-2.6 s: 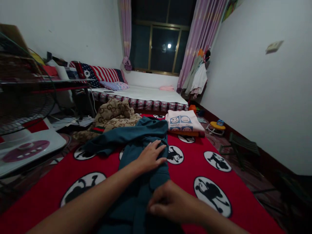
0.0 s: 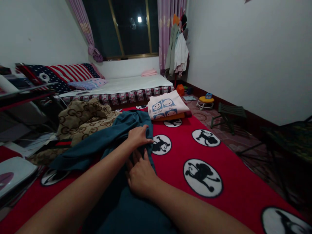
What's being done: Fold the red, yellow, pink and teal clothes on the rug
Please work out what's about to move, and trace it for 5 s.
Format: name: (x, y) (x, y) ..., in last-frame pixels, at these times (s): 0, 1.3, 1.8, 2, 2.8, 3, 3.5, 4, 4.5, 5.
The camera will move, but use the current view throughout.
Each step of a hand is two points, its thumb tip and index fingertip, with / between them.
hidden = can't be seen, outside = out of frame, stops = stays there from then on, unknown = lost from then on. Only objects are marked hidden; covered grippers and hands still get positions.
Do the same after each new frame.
teal suit jacket: (124, 159) (128, 158) (128, 162) (128, 169) (124, 182) (126, 176) (114, 198) (128, 184) (131, 171) (128, 155)
left hand: (153, 139)/(148, 128) (147, 181)/(142, 185) (150, 180)/(154, 158) (150, 172)/(150, 156) (68, 159)/(66, 150) (67, 164)/(65, 157) (42, 177)/(62, 168) (122, 214)/(126, 186) (135, 156)/(134, 143) (150, 165)/(148, 149)
right hand: (125, 172)/(125, 157) (152, 119)/(153, 122) (151, 122)/(152, 117) (141, 136)/(138, 129) (130, 156)/(129, 147) (129, 156)/(130, 146) (146, 141)/(144, 139) (141, 168)/(141, 151) (146, 168)/(142, 164) (133, 128)/(129, 125)

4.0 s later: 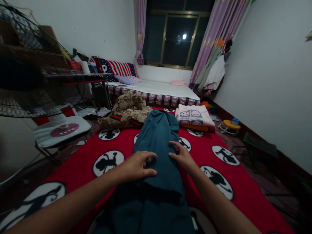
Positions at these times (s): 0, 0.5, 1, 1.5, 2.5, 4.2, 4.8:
teal suit jacket: (157, 159) (158, 153) (155, 143) (156, 144) (154, 163) (158, 140) (157, 165)
left hand: (155, 172)/(157, 159) (165, 143)/(166, 134) (173, 155)/(173, 143) (173, 155)/(172, 144) (133, 152)/(145, 148) (147, 144)/(144, 140) (143, 148)/(140, 136)
right hand: (169, 153)/(169, 142) (170, 156)/(167, 152) (162, 124)/(160, 121) (159, 120)/(158, 116) (184, 173)/(170, 161) (172, 143)/(173, 138) (180, 145)/(182, 143)

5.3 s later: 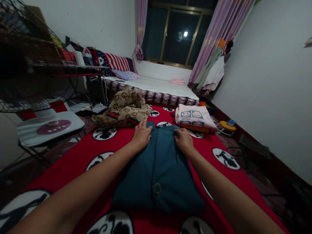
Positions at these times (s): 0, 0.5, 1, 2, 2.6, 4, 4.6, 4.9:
teal suit jacket: (159, 166) (159, 162) (159, 157) (159, 162) (155, 163) stops
left hand: (152, 134)/(154, 127) (160, 138)/(159, 132) (157, 156)/(153, 142) (169, 176)/(165, 157) (135, 147)/(130, 146) (156, 136)/(152, 136) (153, 140)/(153, 139) (140, 135)/(140, 139)
right hand: (176, 134)/(174, 129) (164, 137)/(167, 130) (172, 150)/(173, 140) (169, 158)/(167, 145) (163, 151)/(164, 143) (166, 143)/(165, 143) (167, 143)/(166, 140) (165, 143)/(164, 142)

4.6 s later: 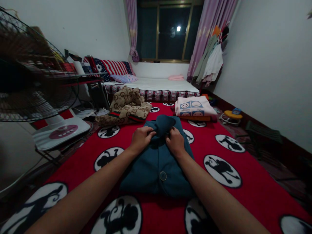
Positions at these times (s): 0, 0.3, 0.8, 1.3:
left hand: (153, 131)/(153, 131) (142, 129)/(141, 133) (142, 126)/(141, 127) (158, 144)/(159, 136)
right hand: (168, 133)/(167, 130) (166, 133)/(165, 133) (157, 132)/(156, 133) (161, 129)/(161, 130)

